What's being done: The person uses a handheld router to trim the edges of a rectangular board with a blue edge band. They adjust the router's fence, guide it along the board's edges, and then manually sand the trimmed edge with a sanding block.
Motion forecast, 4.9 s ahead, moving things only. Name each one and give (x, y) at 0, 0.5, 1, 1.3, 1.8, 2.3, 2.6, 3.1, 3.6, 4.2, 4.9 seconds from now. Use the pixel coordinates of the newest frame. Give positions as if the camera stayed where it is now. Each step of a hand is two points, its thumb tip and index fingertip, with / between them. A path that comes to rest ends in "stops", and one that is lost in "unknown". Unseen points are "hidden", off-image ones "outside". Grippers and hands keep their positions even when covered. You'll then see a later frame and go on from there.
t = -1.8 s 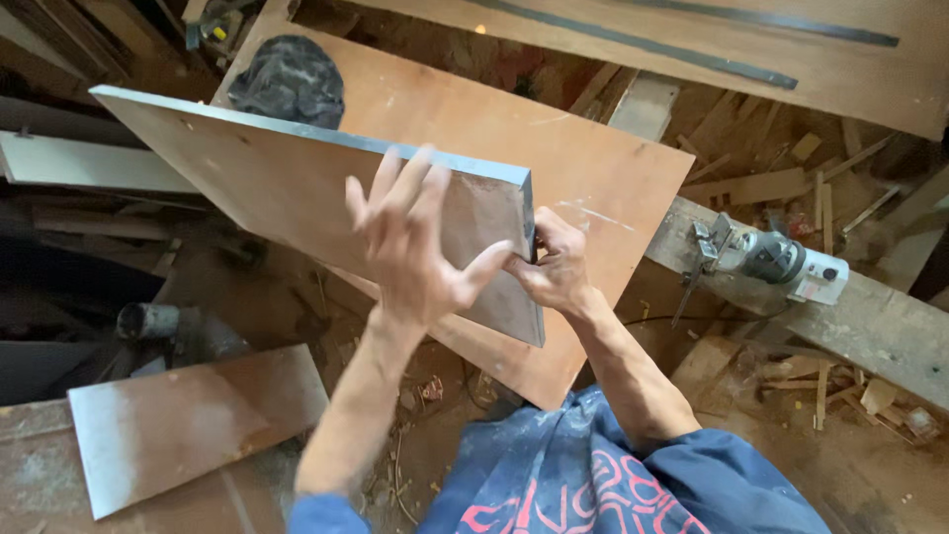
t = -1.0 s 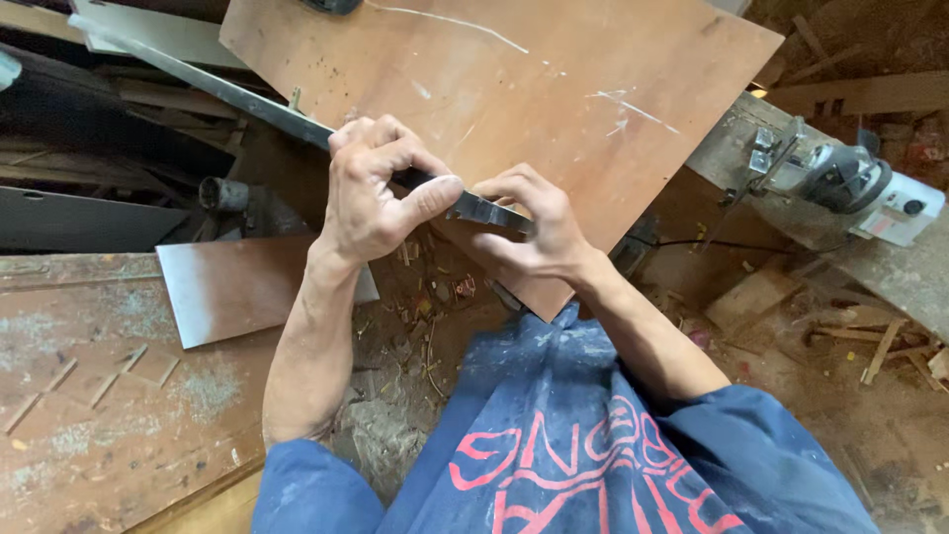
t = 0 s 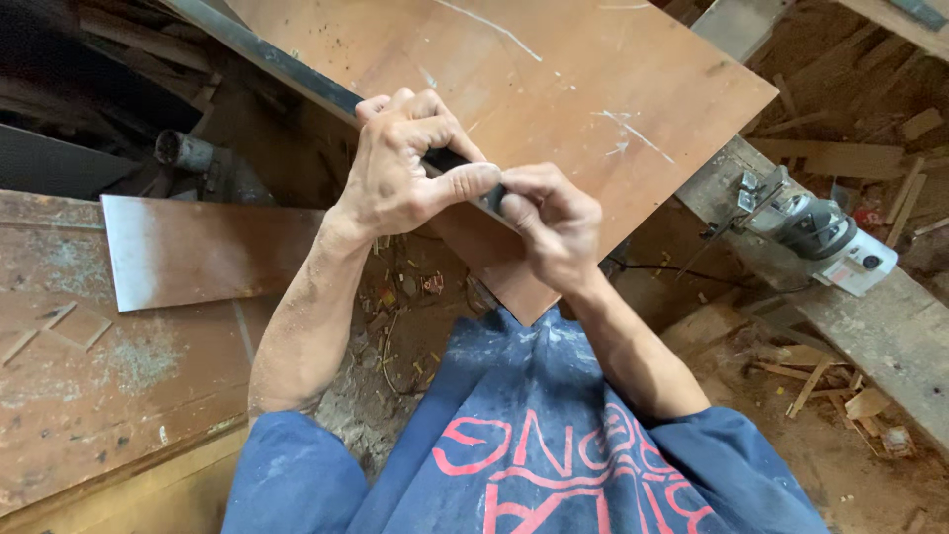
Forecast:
wooden board with blue edge band: (319, 101) (303, 118) (297, 107) (298, 109) (292, 99) (287, 105) (276, 110) (294, 102) (282, 101) (266, 102) (274, 93)
left hand: (496, 179)/(474, 168) (482, 168)/(474, 172) (502, 197)/(478, 168) (494, 186)/(489, 146) (479, 176)/(516, 178) (485, 199)/(485, 119) (486, 184)/(460, 144) (475, 162)/(460, 141) (475, 165)/(462, 130) (458, 165)/(457, 134) (461, 160)/(456, 142)
right hand: (511, 196)/(508, 181) (504, 204)/(507, 196) (510, 192)/(517, 194) (517, 193)/(518, 175) (498, 198)/(504, 193) (718, 207)/(719, 169) (570, 140)/(600, 93) (573, 148)/(604, 101) (594, 113)/(627, 54) (551, 119)/(551, 93) (507, 161)/(519, 159)

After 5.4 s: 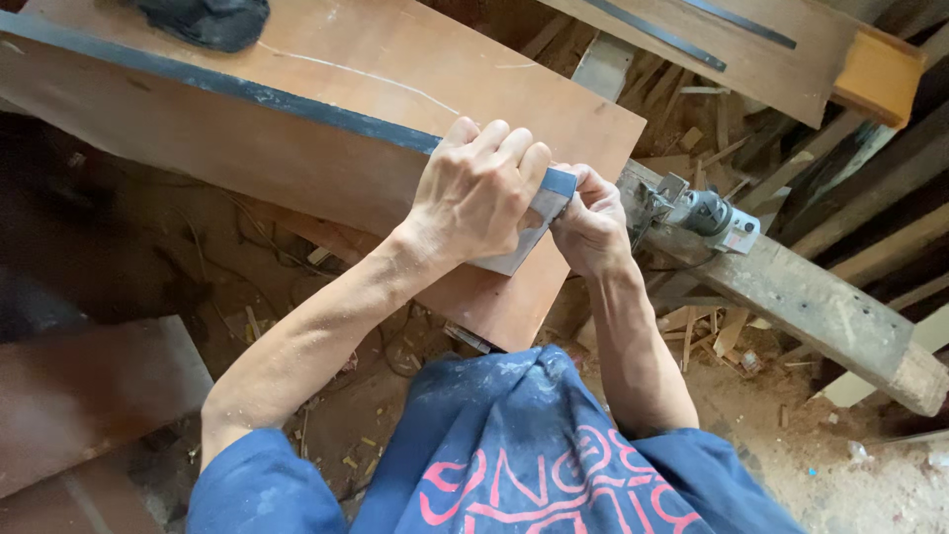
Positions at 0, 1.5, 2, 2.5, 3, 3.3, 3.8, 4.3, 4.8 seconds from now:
wooden board with blue edge band: (297, 159) (436, 137) (331, 164) (299, 166) (308, 174) (312, 184) (279, 169) (267, 173) (310, 162)
left hand: (522, 192)/(527, 171) (570, 183)/(545, 177) (570, 187)/(565, 183) (575, 179)/(571, 175) (605, 196)/(599, 171) (589, 188)/(589, 171) (538, 188)/(550, 163) (555, 198)/(548, 169) (462, 183)/(410, 126)
right hand: (571, 196)/(558, 184) (536, 225)/(517, 207) (535, 233)/(523, 214) (531, 256)/(558, 213) (555, 237)/(573, 215) (561, 224)/(576, 206) (537, 228)/(550, 211) (532, 225)/(561, 193) (513, 231)/(527, 228)

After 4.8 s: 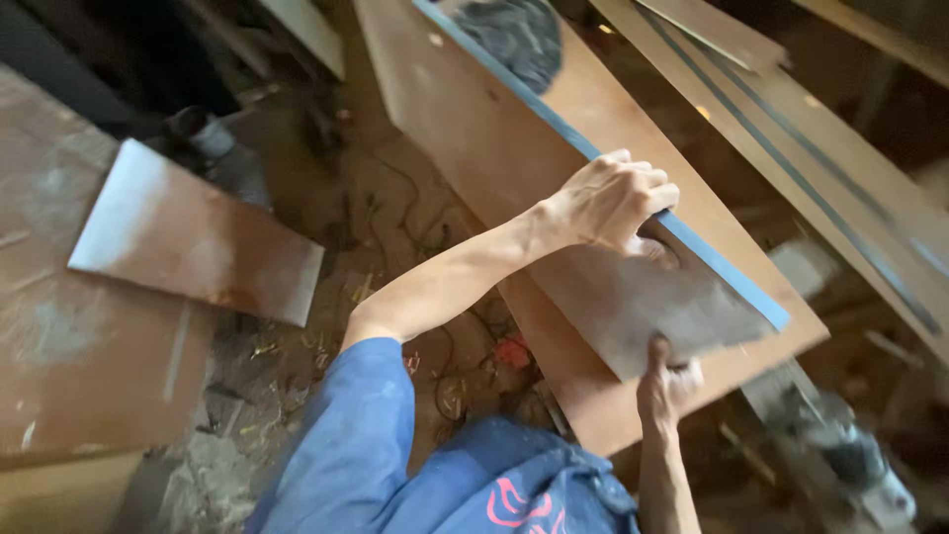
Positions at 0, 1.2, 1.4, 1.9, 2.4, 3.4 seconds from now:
wooden board with blue edge band: (546, 193) (513, 192) (515, 196) (396, 286) (311, 401) (375, 304)
left hand: (671, 267)/(655, 207) (566, 177)/(537, 137) (520, 148)/(491, 109) (253, 284)/(256, 280) (224, 479)/(239, 470) (338, 354)/(330, 353)
right hand: (656, 339)/(664, 346) (688, 350)/(672, 358) (721, 315)/(708, 329) (508, 255)/(563, 224) (277, 385)/(305, 342) (359, 342)/(358, 323)

